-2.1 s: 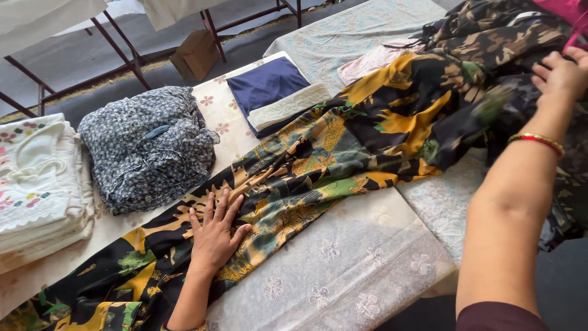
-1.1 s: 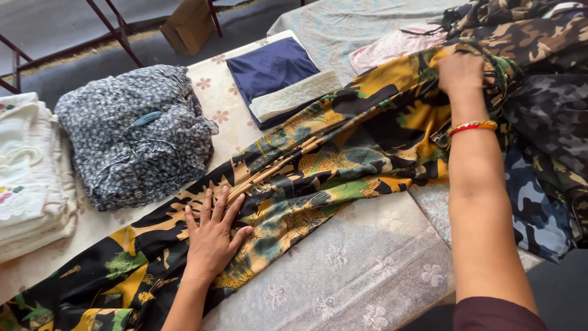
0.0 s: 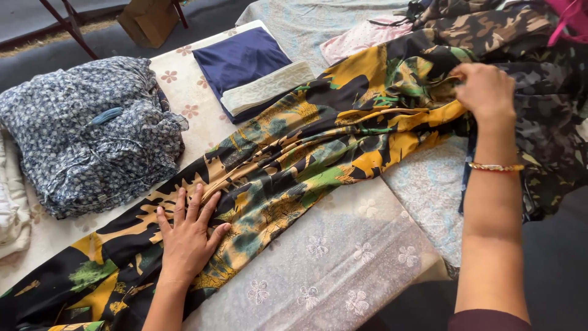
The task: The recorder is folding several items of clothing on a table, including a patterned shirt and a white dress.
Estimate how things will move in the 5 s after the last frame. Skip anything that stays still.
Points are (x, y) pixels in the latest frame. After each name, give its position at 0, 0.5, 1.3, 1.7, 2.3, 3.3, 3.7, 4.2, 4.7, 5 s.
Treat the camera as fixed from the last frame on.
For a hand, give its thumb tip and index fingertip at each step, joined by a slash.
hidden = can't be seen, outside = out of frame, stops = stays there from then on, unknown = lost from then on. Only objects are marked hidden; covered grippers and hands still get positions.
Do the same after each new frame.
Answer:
black, yellow and green patterned garment: (257, 179) (256, 176) (255, 179) (256, 181) (259, 183) (263, 176) (296, 169) (278, 170) (245, 197) (237, 226)
left hand: (230, 225)/(216, 193) (230, 226)/(216, 193) (230, 226)/(216, 193) (230, 226)/(217, 193) (230, 223)/(217, 191) (232, 220)/(221, 186) (357, 111)/(358, 89) (409, 62)/(405, 42) (371, 74)/(381, 45) (292, 126)/(299, 111)
right hand: (458, 92)/(448, 81) (426, 68)/(418, 68) (426, 66)/(420, 51) (452, 71)/(449, 64) (423, 105)/(410, 99) (425, 90)/(461, 82) (439, 91)/(465, 78) (441, 90)/(458, 76) (393, 93)/(400, 71) (330, 153)/(323, 140)

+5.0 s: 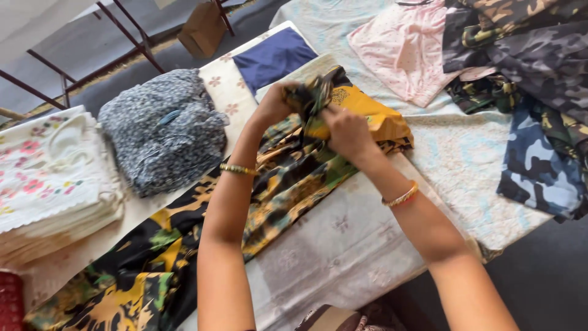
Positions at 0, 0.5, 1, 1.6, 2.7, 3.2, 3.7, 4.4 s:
black, yellow and green patterned garment: (257, 198) (237, 205) (233, 207) (226, 219) (234, 214) (211, 208) (213, 205) (212, 202)
left hand: (302, 110)/(308, 96) (254, 158)/(266, 141) (247, 153)/(254, 128) (252, 166)/(259, 163) (245, 146)/(244, 134) (280, 157)/(282, 140) (275, 155)/(278, 136) (265, 181)/(285, 167)
right hand: (337, 131)/(329, 119) (308, 185)/(288, 165) (308, 186)/(292, 175) (303, 198)/(288, 189) (296, 198)/(288, 188) (334, 170)/(326, 166) (340, 152)/(333, 136) (374, 123)/(367, 117)

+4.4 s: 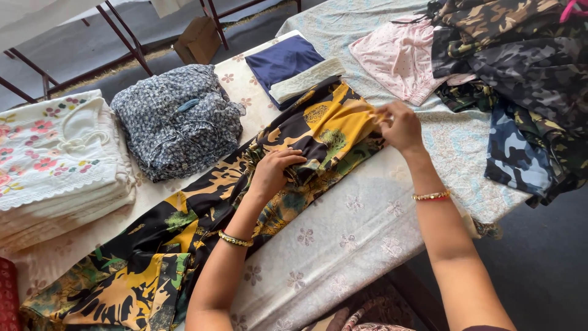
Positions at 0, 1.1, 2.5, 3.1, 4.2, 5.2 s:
black, yellow and green patterned garment: (230, 195) (211, 222) (203, 243) (191, 249) (210, 231) outside
left hand: (283, 173)/(303, 160) (257, 159)/(257, 140) (258, 159)/(254, 150) (235, 198)/(219, 174) (197, 224)/(187, 197) outside
right hand: (382, 122)/(375, 116) (365, 136)/(377, 113) (279, 172)/(276, 169) (295, 179)/(296, 152) (275, 189)/(273, 155) outside/(16, 329)

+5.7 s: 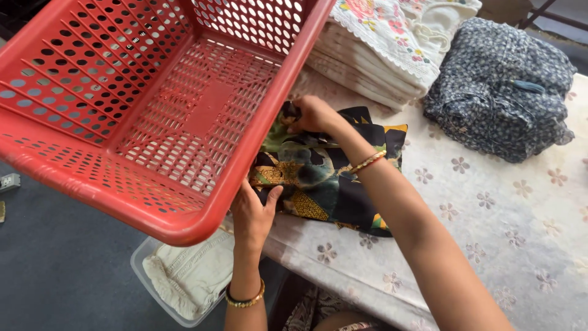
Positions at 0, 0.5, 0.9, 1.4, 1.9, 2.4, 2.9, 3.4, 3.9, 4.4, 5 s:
black, yellow and green patterned garment: (326, 175) (363, 174) (526, 203) (587, 207) (506, 241) (488, 232) (493, 231) (500, 228) (485, 224) (495, 236) (492, 235)
left hand: (283, 188)/(243, 166) (315, 180)/(294, 157) (447, 176)/(458, 143) (506, 206)/(529, 208) (444, 195)/(450, 188) (469, 170)/(469, 147) (466, 179)/(483, 144) (468, 176)/(485, 142) (523, 297)/(554, 285) (526, 209)/(532, 209) (539, 213)/(544, 214)
right hand: (292, 131)/(291, 114) (376, 152)/(380, 123) outside outside (587, 276)/outside (553, 218)/(568, 205) (558, 221)/outside (571, 219)/outside (555, 232)/(562, 223) (554, 226)/(569, 225) (514, 219)/(513, 201)

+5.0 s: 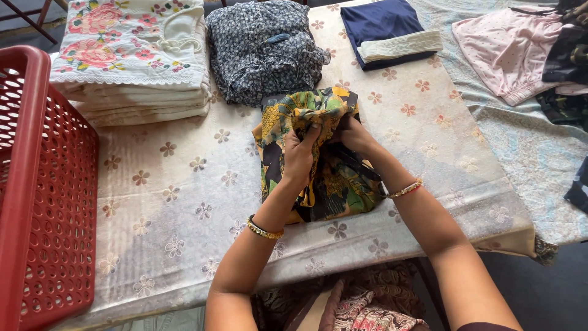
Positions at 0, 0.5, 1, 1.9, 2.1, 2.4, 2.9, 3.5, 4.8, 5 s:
black, yellow and green patterned garment: (319, 158) (321, 156) (311, 152) (305, 151) (307, 154) (311, 152) (302, 147) (302, 149) (315, 153) (322, 154)
left hand: (315, 125)/(321, 122) (367, 212)/(371, 181) (270, 187)/(256, 157) (263, 120)/(257, 124) (282, 116)/(278, 120) (294, 125)/(293, 118) (286, 152)/(284, 133) (269, 175)/(251, 148) (267, 119)/(254, 106) (271, 104)/(255, 95)
right hand: (336, 132)/(327, 121) (365, 120)/(360, 112) (328, 189)/(317, 156) (343, 129)/(340, 121) (343, 127)/(339, 120) (335, 139)/(334, 129) (293, 188)/(284, 162) (360, 170)/(344, 147) (355, 110)/(359, 97) (339, 95)/(355, 80)

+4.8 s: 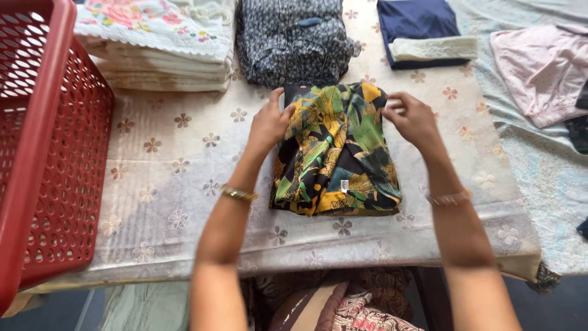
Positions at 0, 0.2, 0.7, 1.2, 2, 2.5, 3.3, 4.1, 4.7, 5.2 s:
black, yellow and green patterned garment: (335, 150) (341, 152) (338, 155) (342, 157) (335, 153) (343, 152) (329, 152) (323, 150) (328, 152) (335, 152)
left hand: (294, 108)/(282, 92) (299, 93)/(284, 81) (294, 95)/(289, 82) (346, 165)/(345, 134) (322, 229)/(331, 188) (287, 178)/(287, 161) (260, 174)/(264, 152) (272, 178)/(274, 157) (279, 193)/(262, 155) (286, 190)/(298, 159)
right hand: (384, 113)/(391, 101) (370, 95)/(389, 82) (372, 100)/(378, 93) (363, 146)/(368, 121) (399, 211)/(389, 194) (416, 196)/(418, 186) (288, 217)/(283, 186) (286, 182)/(287, 177) (337, 198)/(334, 181) (396, 207)/(389, 198)

